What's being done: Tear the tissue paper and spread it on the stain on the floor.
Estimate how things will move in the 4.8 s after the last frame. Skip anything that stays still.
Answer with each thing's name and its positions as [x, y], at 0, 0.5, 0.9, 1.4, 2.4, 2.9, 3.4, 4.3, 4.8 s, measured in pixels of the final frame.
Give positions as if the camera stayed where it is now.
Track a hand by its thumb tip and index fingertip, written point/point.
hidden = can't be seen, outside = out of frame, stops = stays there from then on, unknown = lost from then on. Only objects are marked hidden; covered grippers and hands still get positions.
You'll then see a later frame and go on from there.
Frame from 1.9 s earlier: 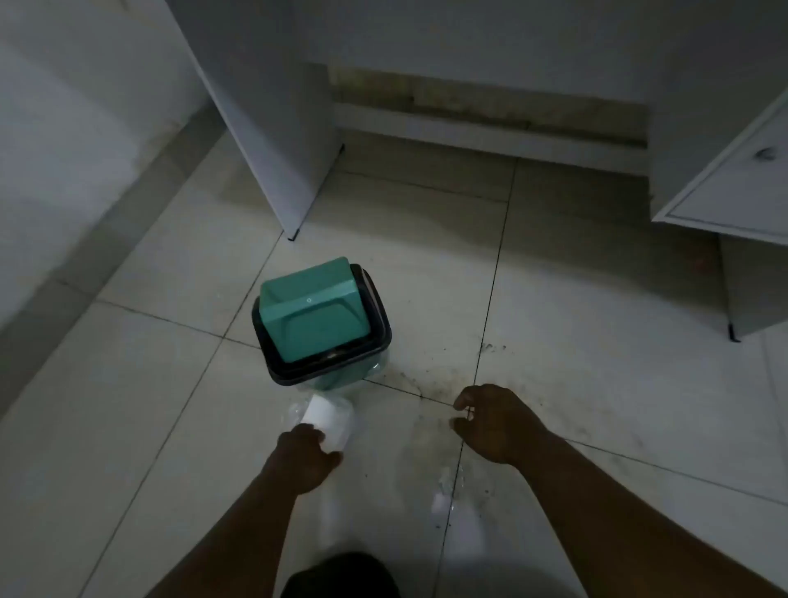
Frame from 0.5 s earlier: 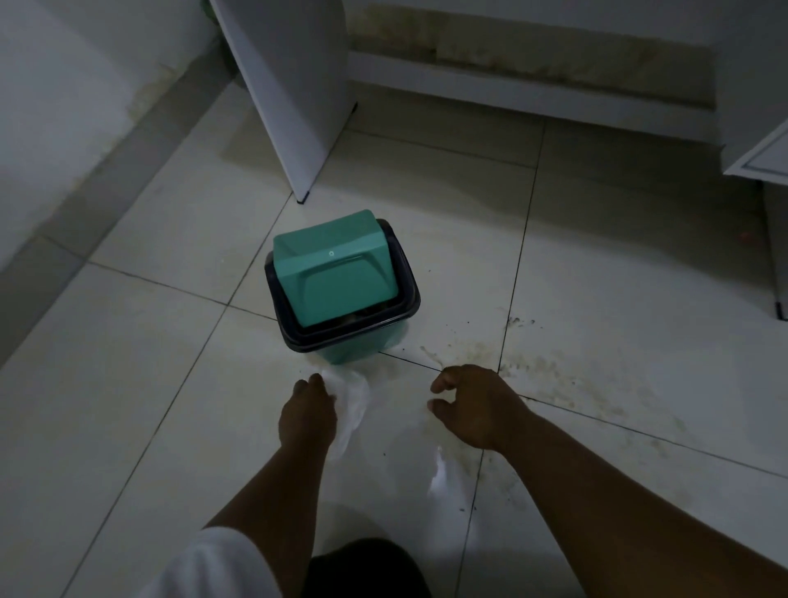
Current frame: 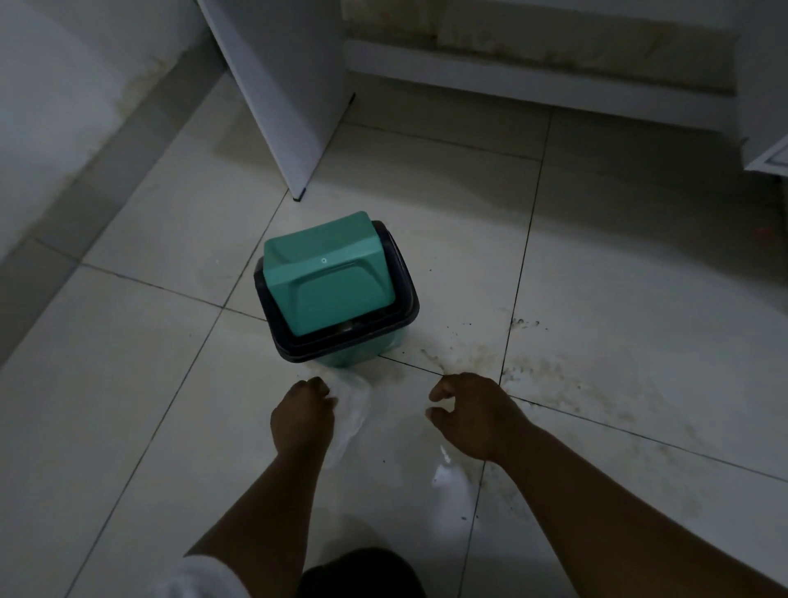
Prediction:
white tissue sheet: hidden hidden hidden hidden [366, 397] [460, 448] [457, 387] [511, 367] [509, 368]
white tissue sheet: hidden hidden hidden [356, 394] [425, 381] [524, 396] [522, 405] [546, 431] [557, 416]
left hand: [329, 398]/[327, 395] [341, 406]/[325, 415] [364, 410]/[359, 416] [374, 420]/[349, 380] [371, 422]/[343, 372] [456, 421]/[463, 428] [449, 367]/[445, 371] [523, 403]/[530, 361] [529, 405]/[527, 368]
right hand: [428, 410]/[432, 396] [404, 415]/[408, 399] [369, 410]/[374, 388] [364, 400]/[360, 407] [477, 341]/[471, 353] [599, 339]/[593, 339] [561, 368]/[545, 348] [583, 366]/[573, 354] [604, 369]/[600, 353]

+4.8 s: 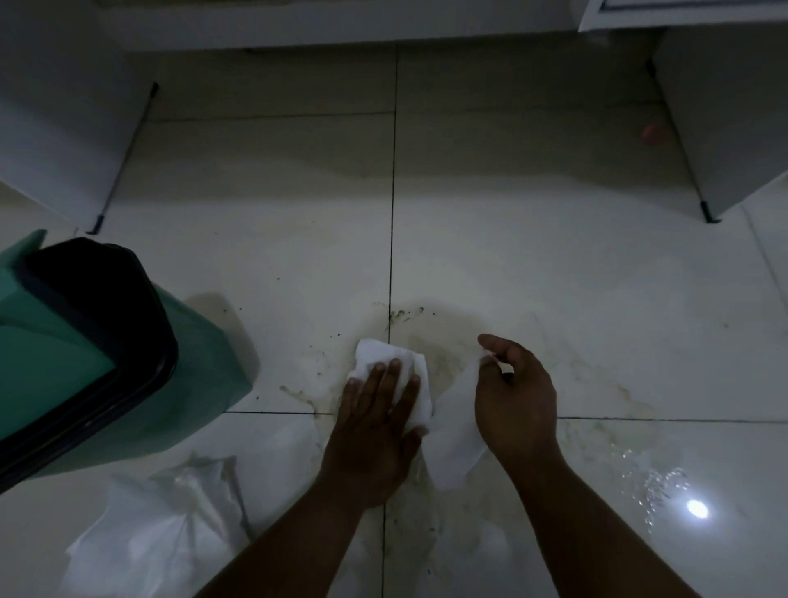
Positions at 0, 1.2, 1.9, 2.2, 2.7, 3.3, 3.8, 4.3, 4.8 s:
white tissue sheet: [457, 429] [487, 413] [489, 415] [492, 415] [488, 429] stops
white tissue sheet: hidden hidden hidden hidden hidden hidden hidden [153, 495] [174, 504]
left hand: [420, 426]/[412, 374] [427, 428]/[427, 381] [424, 425]/[426, 380] [424, 423]/[426, 380] [318, 458]/[330, 415] [78, 536]/[77, 517] [57, 541]/[79, 542] [116, 533]/[130, 523] [170, 539]/[169, 533]
right hand: [493, 354]/[484, 334] [442, 453]/[462, 394] [429, 472]/[453, 407] [437, 470]/[460, 404] [348, 484]/[360, 425] [113, 590]/[129, 518] outside/[146, 512] [151, 526]/[155, 522] [176, 495]/[170, 521]

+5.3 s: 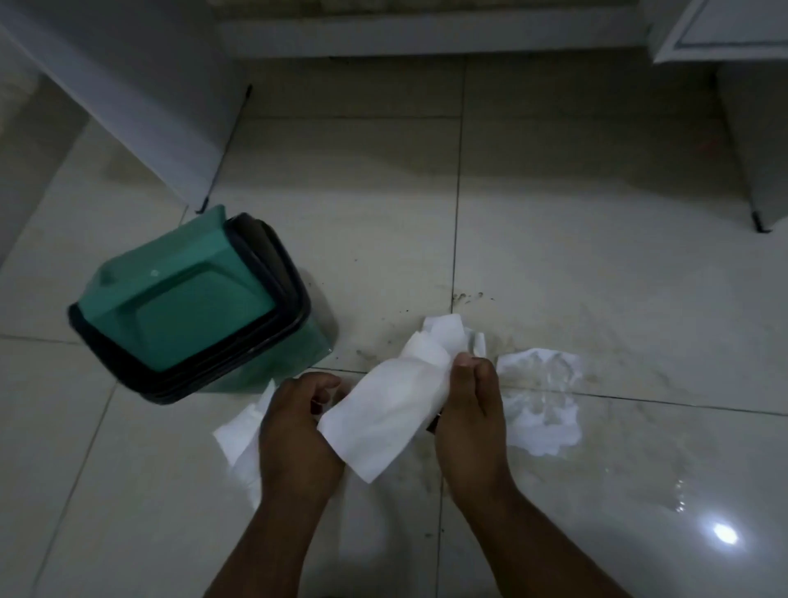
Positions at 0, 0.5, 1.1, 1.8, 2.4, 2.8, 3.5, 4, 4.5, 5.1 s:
white tissue sheet: [392, 404] [500, 406] [533, 394] [550, 384] [554, 391] [586, 385] [608, 434] [624, 421] [624, 425] [620, 433]
white tissue sheet: hidden hidden hidden hidden hidden [515, 374] [523, 365] [531, 370] [526, 383] [500, 377]
left hand: [335, 401]/[346, 396] [480, 380]/[496, 370] [521, 376]/[530, 375] [568, 370]/[547, 356] [534, 365]/[538, 359] [503, 367]/[506, 377] [502, 348]/[520, 348] [514, 352]/[524, 354] [509, 377]/[509, 371] [479, 372]/[491, 370]
right hand: [464, 359]/[441, 371] [557, 352]/[562, 362] [556, 389]/[565, 385] [575, 393]/[587, 386] [595, 395]/[611, 387] [620, 401]/[631, 388] [675, 437]/[680, 415] [577, 430]/[620, 392] [554, 435]/[595, 393] [491, 444]/[504, 413]

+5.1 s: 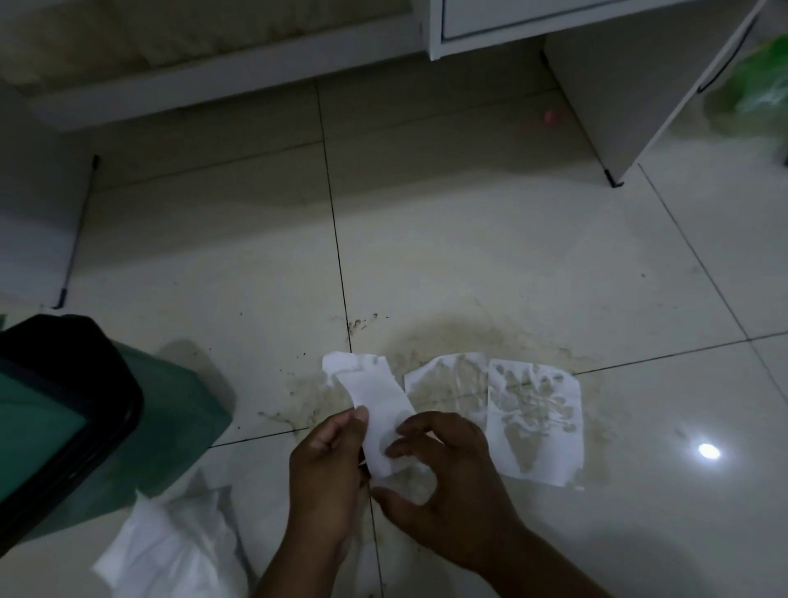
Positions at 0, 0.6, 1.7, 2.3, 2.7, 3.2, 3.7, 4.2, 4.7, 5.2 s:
white tissue sheet: [339, 382] [339, 382] [339, 382] [339, 382] [339, 382] [339, 382] [339, 382] [339, 382] [339, 382] [357, 413]
white tissue sheet: [380, 411] [400, 402] [394, 442] [407, 493] [403, 480] [396, 485] [398, 491] [400, 492] [396, 487] [421, 500]
left hand: [359, 411]/[368, 406] [391, 426]/[403, 422] [371, 419]/[375, 409] [371, 500]/[350, 488] [409, 574]/[401, 496] [400, 579]/[393, 505] [391, 544]/[390, 475] [388, 554]/[390, 492] [392, 584]/[388, 507] [385, 480]/[351, 427]
right hand: [375, 493]/[389, 450] [416, 453]/[411, 442] [396, 448]/[392, 460] [456, 497]/[468, 505] [411, 563]/[419, 488] [410, 560]/[420, 487] [396, 539]/[408, 469] [402, 533]/[421, 467] [398, 557]/[409, 492] [477, 446]/[539, 420]

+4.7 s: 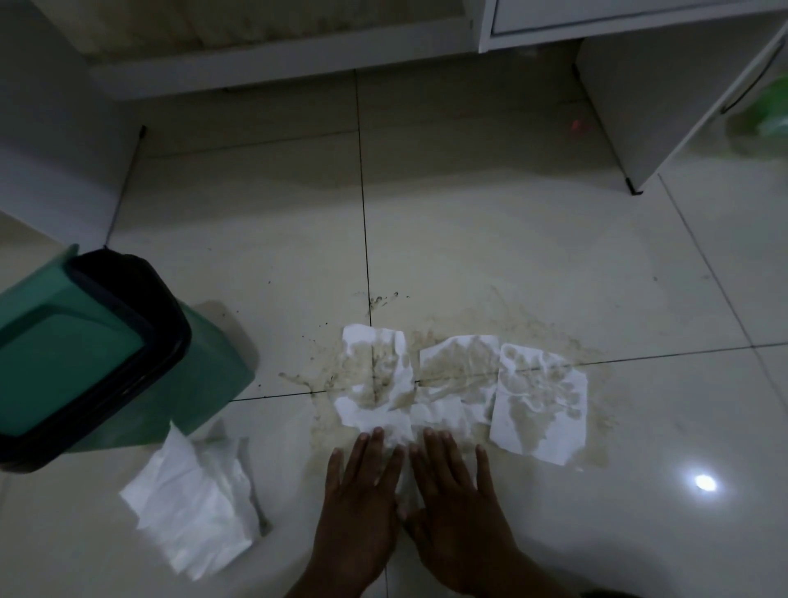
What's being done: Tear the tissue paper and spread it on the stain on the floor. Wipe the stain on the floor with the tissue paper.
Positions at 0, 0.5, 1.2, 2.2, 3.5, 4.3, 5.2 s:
white tissue sheet: [458, 375] [458, 375] [458, 375] [433, 359] hidden hidden hidden
white tissue sheet: [540, 402] [542, 392] [537, 386] [474, 351] [430, 442] [431, 441] [444, 427]
white tissue sheet: [409, 444] [433, 454] [433, 454] [433, 454] hidden hidden hidden
left hand: [395, 538]/[395, 469] [397, 440]/[367, 391] [402, 409]/[378, 363] [405, 403]/[399, 362] [389, 456]/[389, 465] [412, 477]/[425, 449] [435, 461]/[436, 438]
right hand: [404, 511]/[417, 456] [485, 418]/[545, 401] [472, 394]/[534, 377] [426, 363]/[459, 332] [403, 493]/[390, 464] [444, 492]/[438, 477] [452, 428]/[458, 399]

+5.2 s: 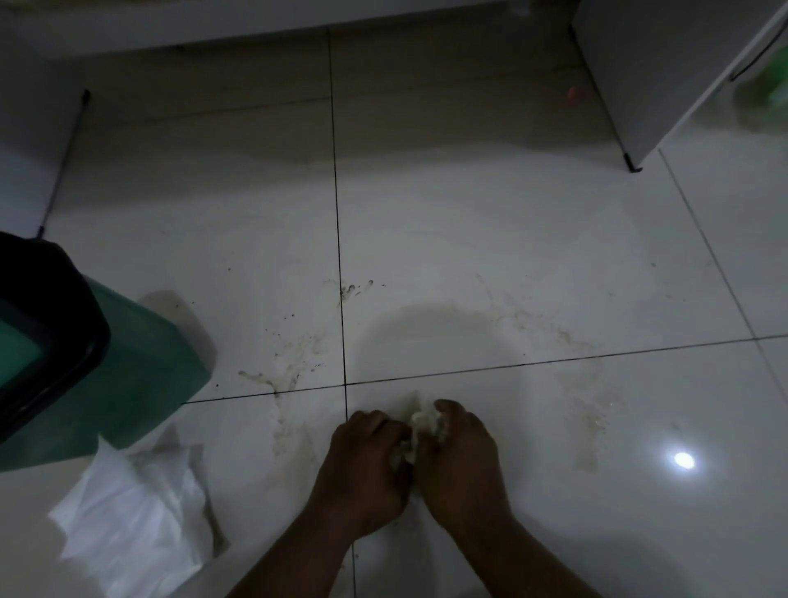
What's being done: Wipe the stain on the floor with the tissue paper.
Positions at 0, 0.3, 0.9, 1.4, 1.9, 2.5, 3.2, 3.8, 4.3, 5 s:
white tissue sheet: [421, 432] [386, 435] [419, 454] [445, 387] [415, 373] [428, 354] [493, 438] [584, 435] [597, 419] [509, 368]
left hand: [409, 471]/[412, 444] [381, 486]/[379, 436] [398, 478]/[394, 429] [424, 472]/[410, 403] [419, 447]/[409, 396] [397, 419]/[396, 366] [459, 422]/[432, 336] [494, 445]/[436, 337] [484, 412]/[439, 315] [490, 406]/[435, 310]
right hand: [428, 435]/[436, 402] [377, 470]/[390, 419] [428, 485]/[408, 451] [457, 382]/[456, 379] [439, 404]/[423, 395] [428, 380]/[429, 375] [504, 461]/[493, 434] [597, 458]/[580, 436] [615, 433]/[598, 413] [514, 380]/[505, 364]

